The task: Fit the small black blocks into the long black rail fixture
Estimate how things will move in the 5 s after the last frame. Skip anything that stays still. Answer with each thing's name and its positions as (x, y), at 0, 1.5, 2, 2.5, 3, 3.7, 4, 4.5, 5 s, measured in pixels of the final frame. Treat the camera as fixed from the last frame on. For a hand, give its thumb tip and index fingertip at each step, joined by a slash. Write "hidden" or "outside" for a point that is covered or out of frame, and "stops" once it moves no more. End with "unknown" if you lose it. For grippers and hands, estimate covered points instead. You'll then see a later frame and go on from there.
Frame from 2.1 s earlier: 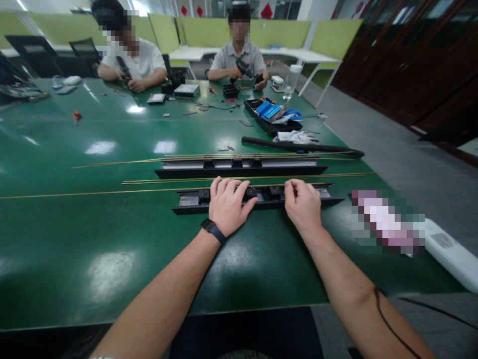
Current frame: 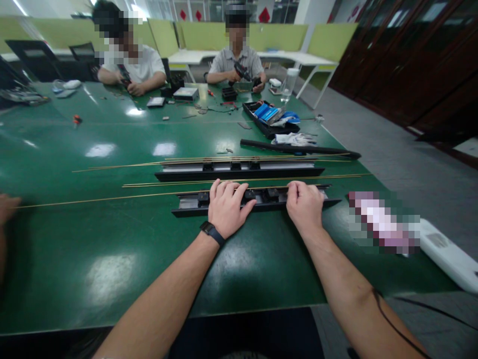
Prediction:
long thin brass rod: (171, 193) (182, 193) (188, 193) (195, 192) (205, 191) (214, 191) (223, 191) (229, 191) (236, 190)
right hand: (292, 186)/(288, 187) (298, 184)/(296, 190) (296, 184)/(295, 191) (290, 185)/(289, 190) (292, 185)/(292, 190) (292, 185)/(291, 190) (295, 184)/(295, 188) (299, 184)/(297, 189) (302, 184)/(300, 190)

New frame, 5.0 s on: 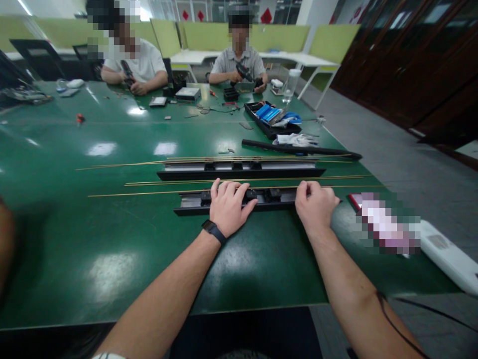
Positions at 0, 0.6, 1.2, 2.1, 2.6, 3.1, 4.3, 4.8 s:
long thin brass rod: (238, 189) (244, 190) (249, 189) (256, 189) (260, 188) (264, 188) (275, 188) (271, 188)

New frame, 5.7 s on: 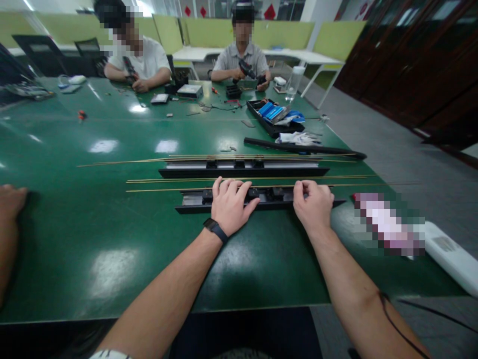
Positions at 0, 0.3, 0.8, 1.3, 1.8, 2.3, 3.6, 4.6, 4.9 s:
long thin brass rod: (273, 186) (270, 187) (265, 187) (261, 186) (257, 187) (254, 188) (244, 187) (237, 188) (232, 188)

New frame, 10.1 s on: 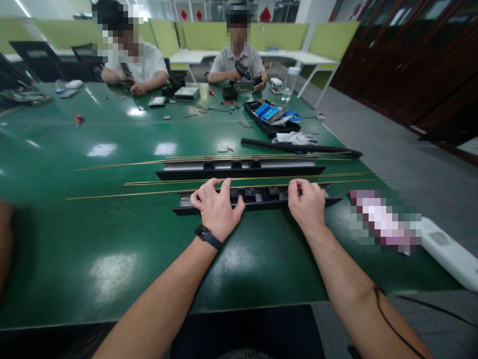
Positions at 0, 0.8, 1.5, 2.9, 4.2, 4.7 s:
long thin brass rod: (220, 188) (219, 188) (219, 189) (213, 188) (203, 190) (197, 190)

